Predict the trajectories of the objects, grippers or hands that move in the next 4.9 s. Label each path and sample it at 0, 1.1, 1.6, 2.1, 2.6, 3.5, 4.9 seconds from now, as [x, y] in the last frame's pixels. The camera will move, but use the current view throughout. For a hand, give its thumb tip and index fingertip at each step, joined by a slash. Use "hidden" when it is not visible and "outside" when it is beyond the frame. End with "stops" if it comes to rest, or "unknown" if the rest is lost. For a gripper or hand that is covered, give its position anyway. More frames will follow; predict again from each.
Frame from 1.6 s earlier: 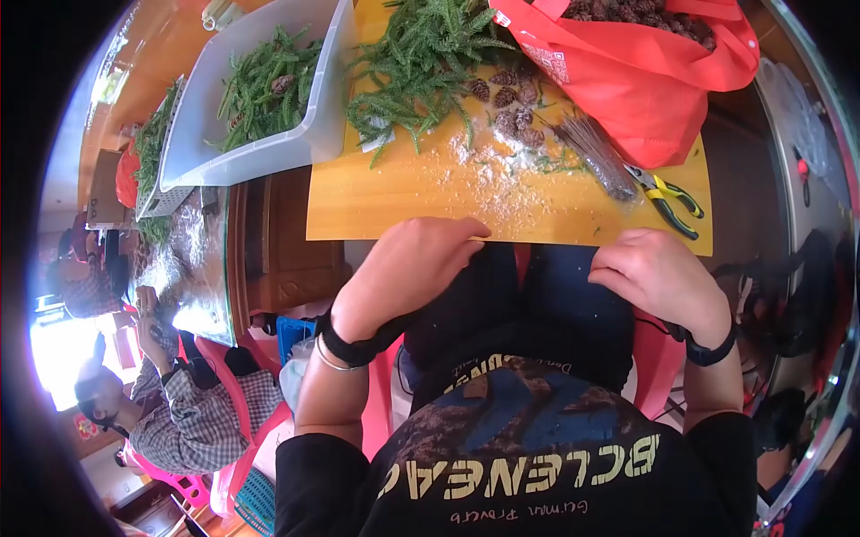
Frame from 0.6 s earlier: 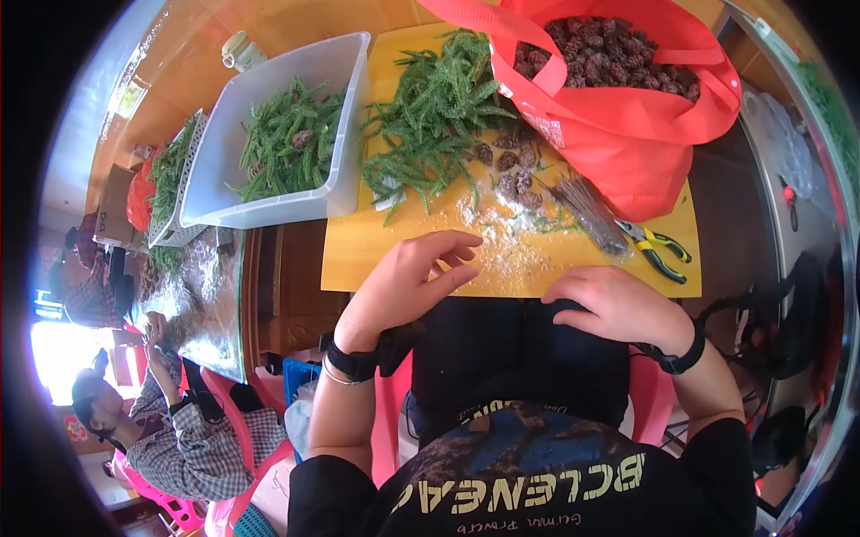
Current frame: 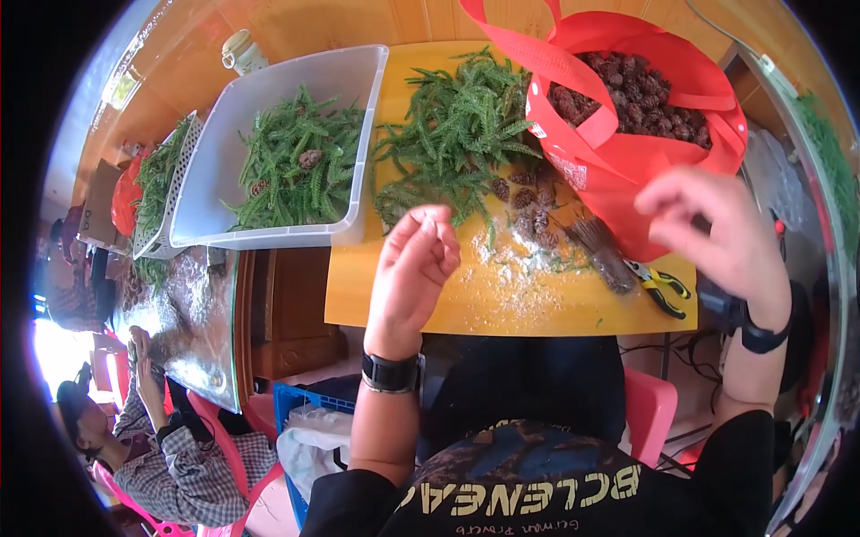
small brown pine cone: [547, 239] [547, 239] [545, 244] [491, 272] [502, 233] [487, 244] [489, 250]
thin brown wire: hidden hidden hidden hidden hidden [502, 226] [506, 249]
left hand: [429, 224]/[443, 211] [443, 258]/[454, 252] [486, 268]/[498, 255] [479, 267]/[496, 248] [493, 237]/[492, 209] [482, 252]/[481, 220] [485, 255]/[476, 238]
right hand: [660, 234]/[659, 213] [577, 233]/[581, 235] [542, 259]/[551, 231] [570, 223]/[574, 213] [569, 215]/[575, 212] [527, 231]/[509, 219] [524, 253]/[518, 239]

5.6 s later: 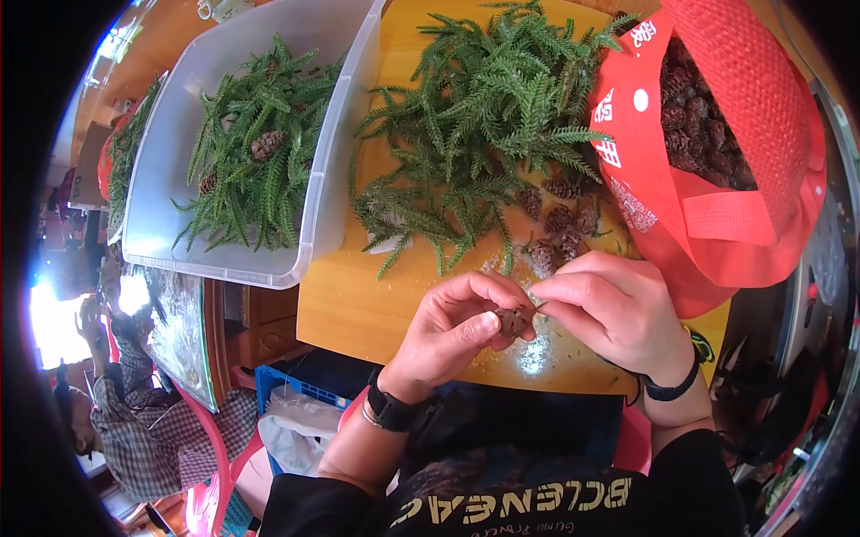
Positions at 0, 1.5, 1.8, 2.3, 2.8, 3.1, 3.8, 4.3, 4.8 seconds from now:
small brown pine cone: [512, 322] [530, 341] [538, 343] [539, 329] [532, 337] [542, 346] stops
thin brown wire: [537, 307] [558, 346] [561, 352] [562, 339] [559, 346] [556, 350] [543, 338] [545, 342] [557, 322]
left hand: [490, 320]/[507, 302] [528, 340]/[530, 332] [535, 344]/[535, 339] [536, 338]/[542, 328] [520, 325]/[525, 325] [529, 337]/[536, 338] [525, 348]/[522, 331] [527, 353]/[528, 334] [527, 357]/[522, 335]
right hand: [551, 307]/[545, 289] [567, 322]/[552, 306] [573, 327]/[568, 315] [578, 313]/[583, 304] [559, 370]/[548, 315] [576, 345]/[571, 318] [545, 361]/[546, 329] [544, 357]/[556, 344] [541, 357]/[562, 343]

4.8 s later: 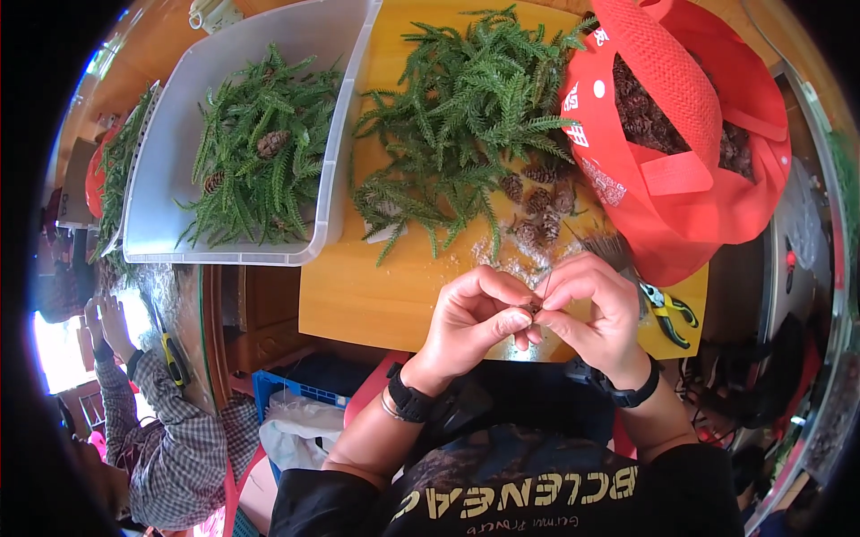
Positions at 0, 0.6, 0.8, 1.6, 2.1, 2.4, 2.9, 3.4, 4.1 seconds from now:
small brown pine cone: [531, 310] [529, 309] [531, 310] [534, 308] [544, 314] [563, 325] [542, 325] [546, 334] [549, 335]
yellow and black needle-nose pliers: [665, 307] [665, 307] [665, 307] [662, 302] [703, 330] [654, 360] [636, 345] [633, 349] [629, 351]
thin brown wire: [546, 286] [538, 298] [540, 299] [553, 295] [558, 304] [586, 312] [570, 297] [555, 297] [555, 299]
left hand: [522, 318]/[515, 301] [529, 325]/[527, 308] [530, 330]/[527, 315] [517, 302]/[522, 292] [523, 303]/[529, 293] [543, 315]/[552, 295] [526, 308]/[534, 292] [535, 318]/[538, 307] [543, 323]/[536, 310]
right hand: [534, 319]/[552, 304] [536, 314]/[548, 298] [544, 313]/[555, 300] [663, 325]/[678, 305] [709, 349]/[724, 339] [660, 388]/[682, 374] [638, 369]/[657, 360] [633, 374]/[661, 361] [624, 376]/[652, 364]

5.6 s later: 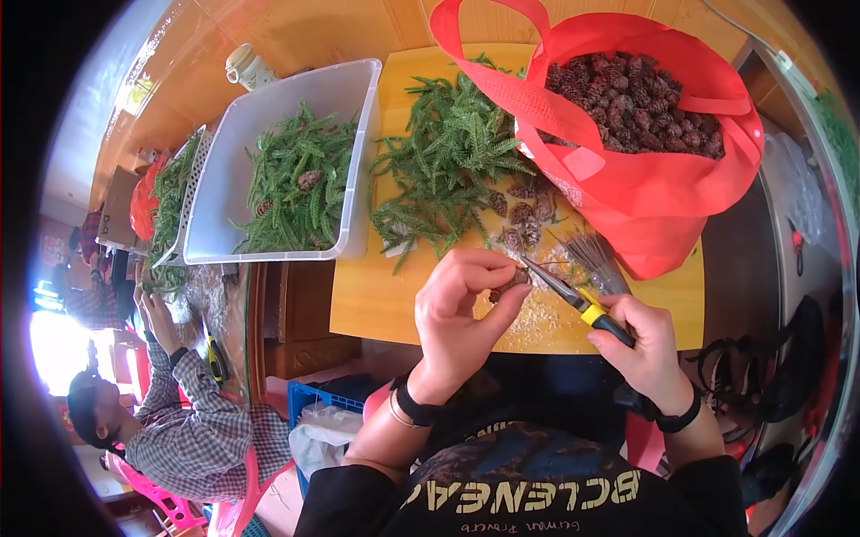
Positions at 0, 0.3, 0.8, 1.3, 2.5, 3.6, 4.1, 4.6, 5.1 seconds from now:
small brown pine cone: [508, 283] [520, 280] [505, 266] [503, 283] [570, 289] [580, 289] [575, 274] [576, 272] [581, 279]
yellow and black needle-nose pliers: [590, 309] [593, 310] [623, 314] [666, 304] [670, 310] stops
thin brown wire: [532, 266] [532, 266] [519, 252] [495, 254] [582, 265] hidden hidden [606, 270] hidden
green artificial fir sprig: hidden hidden hidden hidden hidden [473, 219] [511, 249] [518, 258] [536, 276]
left hand: [523, 290]/[508, 279] [519, 288]/[516, 286] [512, 276]/[500, 262] [484, 278]/[492, 248] [454, 237]/[436, 206] [445, 231]/[459, 228] [464, 253]/[492, 253] [473, 259]/[503, 260] [495, 284]/[479, 237]
right hand: [590, 338]/[619, 331] [590, 340]/[618, 332] [636, 337]/[650, 339] [673, 327]/[690, 319] [577, 296]/[561, 277] [595, 287]/[577, 289] [583, 266]/[562, 268] [550, 274]/[549, 249] [546, 287]/[560, 274]

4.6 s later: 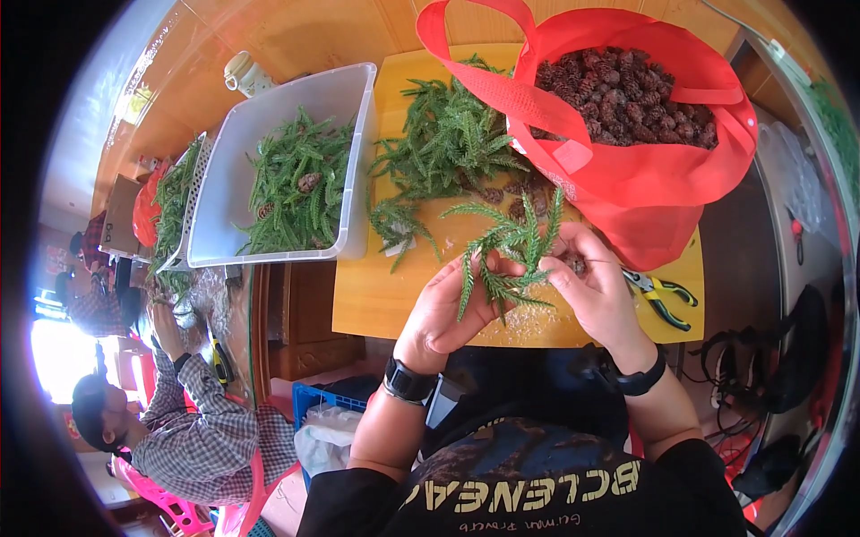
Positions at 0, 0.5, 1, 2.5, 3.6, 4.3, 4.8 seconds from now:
small brown pine cone: [571, 264] [576, 271] [584, 277] [582, 291] hidden [548, 323] [534, 303]
green artificial fir sprig: [513, 252] [532, 270] [530, 281] [528, 282] [524, 287] [524, 281] [520, 280]
left hand: [469, 254]/[499, 255] [490, 277]/[474, 232] [523, 301]/[520, 281] [515, 293]/[509, 268] [506, 285]/[499, 271] [507, 296]/[498, 279] [504, 296]/[494, 279]
right hand: [545, 267]/[543, 242] [542, 280]/[555, 267] [552, 275]/[548, 259] [549, 288]/[557, 289] [599, 271]/[599, 243] [529, 333]/[542, 306] [531, 316]/[542, 288]

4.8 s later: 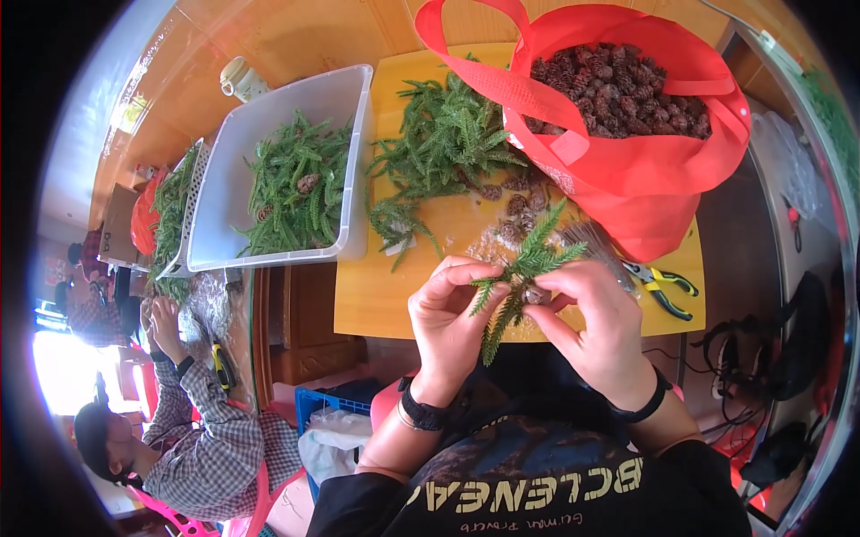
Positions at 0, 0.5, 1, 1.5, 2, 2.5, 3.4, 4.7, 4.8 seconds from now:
small brown pine cone: [536, 294] [533, 289] [533, 279] [530, 278] [520, 289] [516, 295] [513, 312] [521, 322] [529, 331]
green artificial fir sprig: [521, 273] [520, 276] [519, 274] [521, 271] [509, 261] [509, 266] [518, 275] [531, 292] [538, 299]
left hand: [505, 289]/[496, 272] [513, 294]/[498, 274] [516, 290]/[504, 272] [522, 292]/[499, 275] [499, 285]/[473, 268] [497, 286]/[475, 267] [497, 296]/[483, 276] [511, 314]/[495, 291] [518, 319]/[501, 294]
right hand: [533, 308]/[544, 279] [531, 305]/[548, 246] [530, 298]/[532, 250] [530, 295]/[534, 255] [523, 313]/[538, 240] [539, 310]/[544, 238] [559, 270]/[535, 250] [562, 298]/[562, 272] [570, 310]/[567, 279]

